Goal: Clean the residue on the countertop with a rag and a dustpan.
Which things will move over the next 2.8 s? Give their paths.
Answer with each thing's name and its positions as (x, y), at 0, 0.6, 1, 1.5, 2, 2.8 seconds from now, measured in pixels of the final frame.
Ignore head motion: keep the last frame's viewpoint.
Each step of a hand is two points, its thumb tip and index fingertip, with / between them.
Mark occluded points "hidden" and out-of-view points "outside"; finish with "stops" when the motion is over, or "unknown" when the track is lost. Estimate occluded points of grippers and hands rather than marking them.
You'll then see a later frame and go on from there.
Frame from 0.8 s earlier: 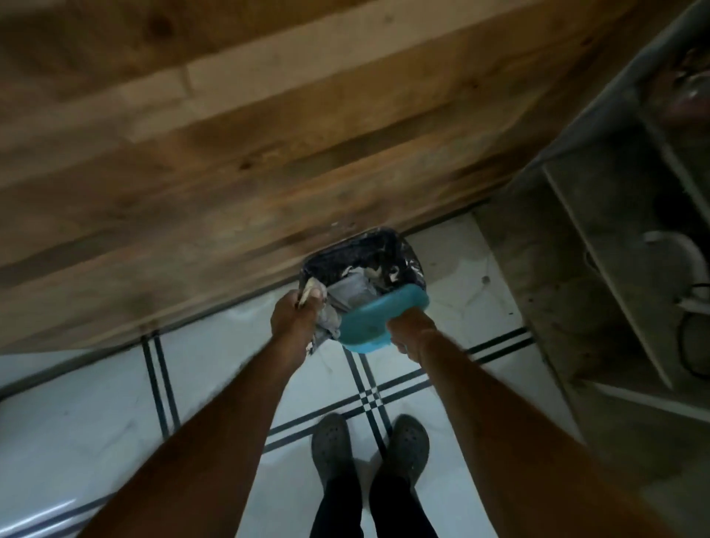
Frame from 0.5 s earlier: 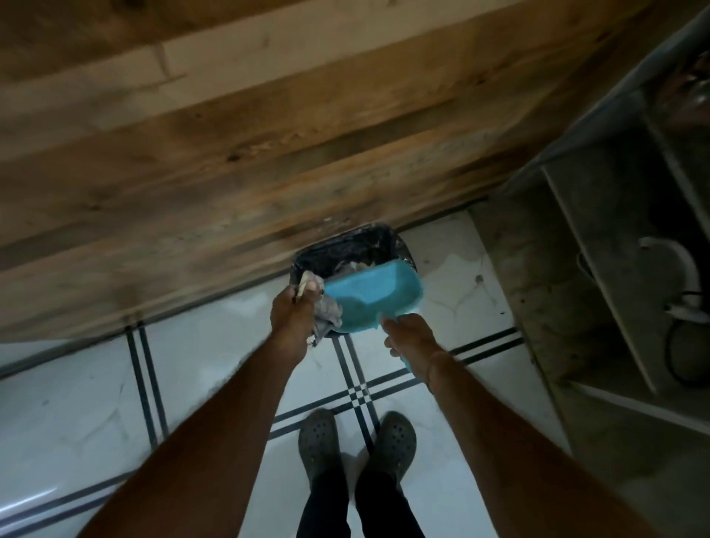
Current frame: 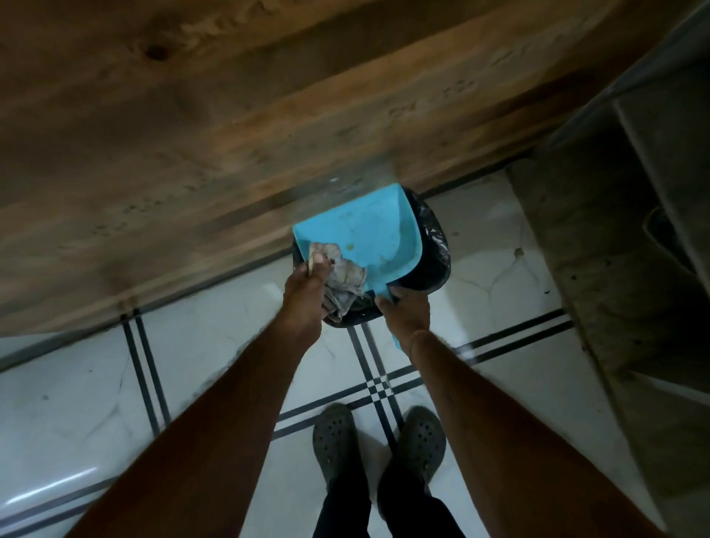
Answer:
blue plastic dustpan: (364, 238) (360, 253) stops
grey rag: (339, 282) (353, 288) hidden hidden hidden hidden
left hand: (321, 254)/(333, 258) (327, 257)/(347, 255) unknown
right hand: (375, 300)/(382, 306) (401, 257)/(371, 275) unknown

